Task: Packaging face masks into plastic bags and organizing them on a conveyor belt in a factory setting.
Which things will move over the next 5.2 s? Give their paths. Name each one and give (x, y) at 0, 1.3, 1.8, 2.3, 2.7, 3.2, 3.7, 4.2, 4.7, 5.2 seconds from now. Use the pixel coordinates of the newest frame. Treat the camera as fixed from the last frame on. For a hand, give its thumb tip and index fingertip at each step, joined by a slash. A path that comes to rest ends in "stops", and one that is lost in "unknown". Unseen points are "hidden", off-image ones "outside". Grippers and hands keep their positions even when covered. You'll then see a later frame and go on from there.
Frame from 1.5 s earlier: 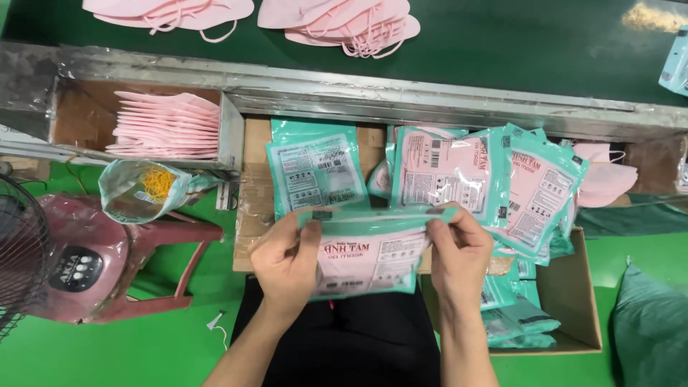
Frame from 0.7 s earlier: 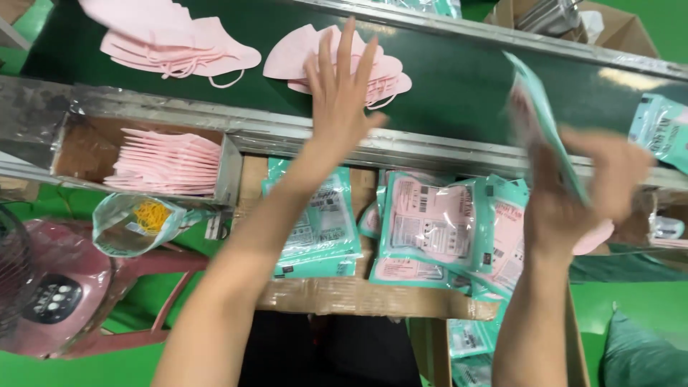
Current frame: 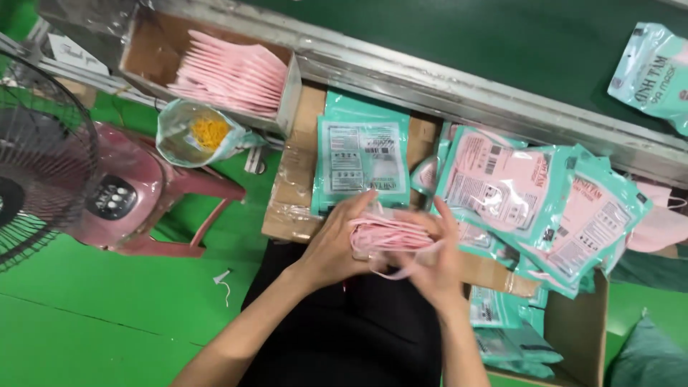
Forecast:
stack of pink face masks: (391, 236) (398, 225) (405, 222) (372, 179) (373, 212) (374, 269) (367, 279) hidden hidden hidden
teal plastic mask bag: (362, 161) (365, 160) (429, 147) (362, 175) (344, 243) (379, 262) (397, 261) (549, 69) stops
stack of pink face masks: (231, 71) (231, 71) (231, 71) (231, 71) (231, 71) (231, 71) (231, 71) (231, 71) (246, 71) (369, 221)
left hand: (380, 260)/(369, 192) (373, 204)/(378, 194) (367, 229)/(361, 207) (378, 247)/(378, 232) (357, 259)/(360, 229) (337, 237)/(338, 231) (365, 267)/(363, 255) (286, 236)/(273, 201) (263, 217)/(234, 178) (361, 247)/(338, 190)
right hand: (407, 238)/(437, 203) (420, 208)/(422, 200) (429, 209)/(438, 204) (393, 221)/(387, 214) (372, 260)/(382, 247) (438, 233)/(441, 228) (408, 256)/(416, 255) (347, 110)/(346, 59) (285, 91)/(283, 74) (359, 249)/(410, 189)

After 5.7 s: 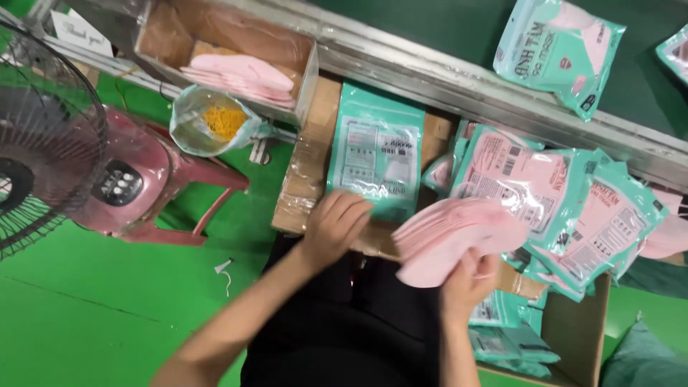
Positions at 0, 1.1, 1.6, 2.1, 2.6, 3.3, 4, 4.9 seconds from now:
stack of pink face masks: (457, 239) (392, 223) (387, 159) (406, 206) (432, 267) (481, 262) hidden hidden
teal plastic mask bag: (375, 161) (366, 162) (383, 149) (421, 240) (433, 254) (486, 247) (638, 88) (638, 88)
stack of pink face masks: hidden hidden outside outside outside outside (474, 206) (420, 236)
teal plastic mask bag: hidden hidden hidden (421, 155) (421, 155) (421, 155) (421, 155) (377, 154)
left hand: (363, 214)/(363, 195) (378, 220)/(374, 199) (414, 277)/(427, 271) (440, 263)/(449, 250) (409, 233)/(415, 222) (497, 251)/(495, 236) (451, 233)/(485, 177) (360, 218)/(361, 196)
right hand: (459, 245)/(467, 232) (404, 211)/(421, 196) (430, 220)/(420, 208) (431, 265)/(451, 258) (511, 244)/(512, 233) (518, 271)/(528, 272) (461, 212)/(497, 164) (440, 243)/(447, 229)

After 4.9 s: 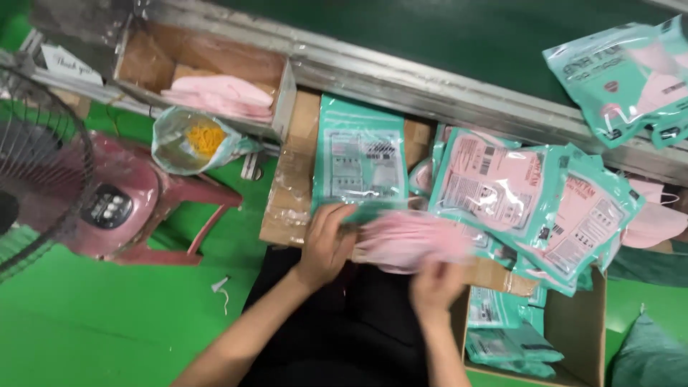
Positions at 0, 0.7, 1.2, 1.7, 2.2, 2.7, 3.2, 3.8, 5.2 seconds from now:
stack of pink face masks: (411, 241) (372, 237) (378, 241) (401, 216) (386, 182) (399, 257) (417, 274) (473, 295) (669, 92)
teal plastic mask bag: (361, 163) (331, 170) (376, 183) (379, 179) (379, 193) (421, 249) (441, 269) (536, 298) outside
teal plastic mask bag: (497, 185) (497, 185) (497, 185) (497, 185) (497, 185) (497, 185) (497, 185) (497, 185) (435, 214)
stack of pink face masks: (492, 182) (492, 182) (492, 182) (492, 182) (492, 182) (492, 182) (492, 182) (492, 182) (434, 211)
left hand: (352, 228)/(350, 206) (344, 218)/(349, 205) (368, 253)/(377, 239) (384, 231)/(370, 207) (413, 283)/(410, 287) (361, 225)/(366, 213) (391, 242)/(394, 238) (447, 273)/(450, 267) (387, 214)/(391, 198)
right hand: (433, 247)/(439, 233) (388, 219)/(391, 197) (392, 224)/(407, 211) (421, 207)/(470, 190) (412, 233)/(407, 234) (459, 245)/(493, 219) (446, 253)/(453, 258) (464, 293)/(466, 286) (468, 257)/(477, 227)

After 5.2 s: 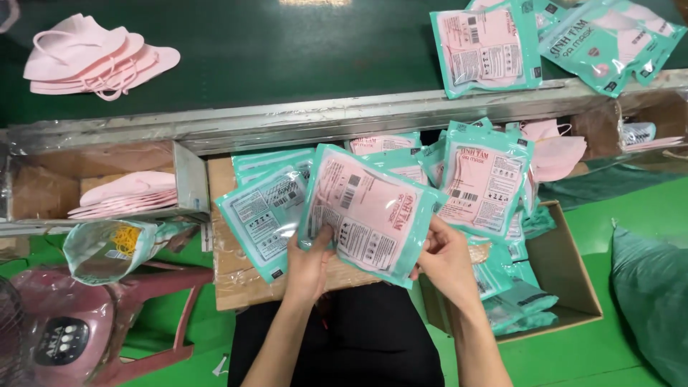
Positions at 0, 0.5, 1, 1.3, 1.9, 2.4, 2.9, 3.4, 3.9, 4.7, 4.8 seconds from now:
teal plastic mask bag: (371, 213) (349, 222) (355, 218) (300, 185) (325, 206) (325, 206) (325, 206) (274, 206) (272, 219) (306, 203) (326, 194)
stack of pink face masks: (368, 211) (350, 219) (360, 213) (429, 267) (544, 294) (550, 285) (406, 272) (335, 254) (328, 269) (318, 201) (330, 190)
left hand: (327, 229)/(327, 214) (306, 222)/(307, 210) (328, 222)/(329, 209) (232, 185)/(243, 182) (462, 293)/(471, 261) (465, 297)/(466, 262) (383, 282)/(389, 246) (298, 255)/(298, 237) (282, 241)/(280, 231) (337, 253)/(338, 239) (383, 287)/(381, 264)
right hand: (409, 241)/(408, 211) (383, 273)/(375, 251) (381, 249)/(381, 249) (434, 294)/(433, 278) (540, 306)/(543, 301) (546, 302)/(549, 297) (410, 290)/(441, 240) (358, 230)/(356, 223) (332, 242)/(336, 238) (357, 241)/(350, 238) (365, 227)/(357, 221)

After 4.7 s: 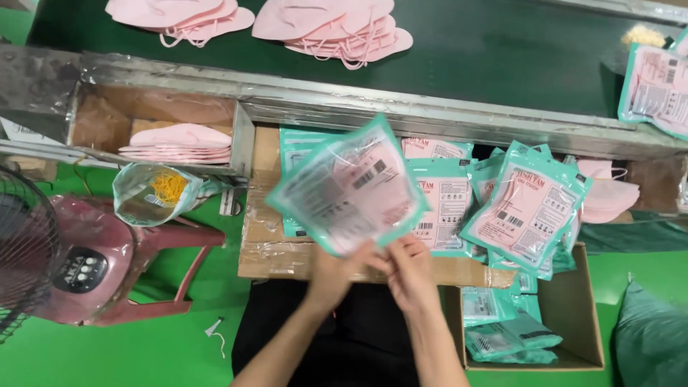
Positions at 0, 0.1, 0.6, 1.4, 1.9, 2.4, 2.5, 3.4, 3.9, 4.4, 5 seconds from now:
teal plastic mask bag: (349, 188) (372, 183) (399, 245) (438, 243) outside outside outside hidden hidden hidden hidden
stack of pink face masks: (360, 188) (375, 180) (390, 251) (420, 255) hidden hidden hidden hidden hidden hidden hidden
teal plastic mask bag: (527, 206) (527, 206) (527, 206) (527, 206) (509, 218) (483, 259) (479, 263) (472, 308) hidden hidden hidden
stack of pink face masks: (523, 211) (523, 211) (523, 211) (523, 211) (506, 221) (490, 263) (493, 267) (509, 336) (506, 339) (400, 272) (380, 229)
teal plastic mask bag: (301, 177) (301, 177) (301, 177) (301, 177) (301, 177) (301, 177) (301, 177) (301, 177) (301, 177) (301, 177) (317, 172)
left hand: (371, 245)/(373, 231) (410, 289)/(412, 265) (363, 233)/(366, 219) (406, 227)/(404, 214) (497, 240)/(479, 189) (468, 256)/(487, 229) (471, 264)/(492, 237) (475, 299)/(488, 266) (458, 322)/(473, 305) (398, 276)/(394, 248) (319, 219)/(325, 207)
right hand: (389, 237)/(382, 232) (401, 225)/(393, 217) (445, 241)/(460, 221) (440, 233)/(450, 242) (554, 179)/(561, 169) (541, 282)/(542, 245) (533, 286)/(541, 256) (543, 358)/(547, 344) (518, 352)/(514, 359) (431, 286)/(462, 253) (405, 221)/(403, 212)

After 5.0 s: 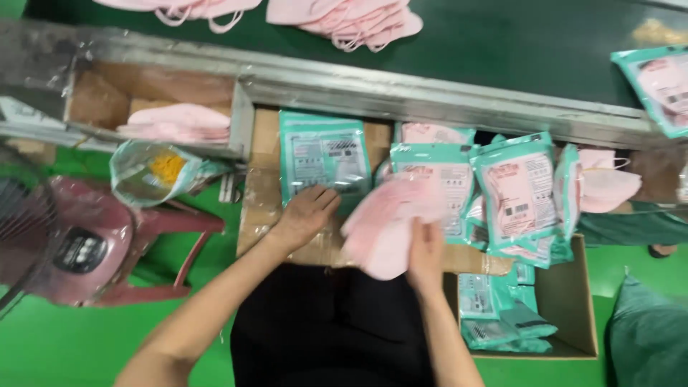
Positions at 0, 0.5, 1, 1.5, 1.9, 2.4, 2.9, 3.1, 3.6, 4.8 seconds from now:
stack of pink face masks: (389, 226) (368, 241) (377, 221) (365, 216) (393, 267) (394, 274) (402, 283) (422, 260) hidden hidden
teal plastic mask bag: (326, 167) (337, 174) (341, 185) (367, 213) (400, 259) (402, 265) (415, 275) (436, 254) outside hidden
stack of pink face masks: (344, 18) (344, 18) (344, 18) (344, 18) (344, 18) (344, 18) (344, 18) (344, 18) (498, 44) (347, 240)
left hand: (329, 216)/(335, 203) (336, 209)/(340, 196) (364, 230)/(354, 210) (404, 312)/(404, 299) (364, 241)/(370, 224) (376, 244)/(379, 237) (391, 252)/(392, 249) (406, 250)/(400, 209) (520, 80)/(529, 29) (345, 249)/(315, 202)
right hand: (416, 219)/(414, 209) (371, 222)/(381, 219) (384, 208)/(402, 194) (399, 236)/(399, 234) (449, 242)/(465, 224) (429, 246)/(436, 245) (427, 258)/(429, 257) (452, 236)/(459, 228) (588, 203)/(637, 180) (357, 250)/(362, 212)

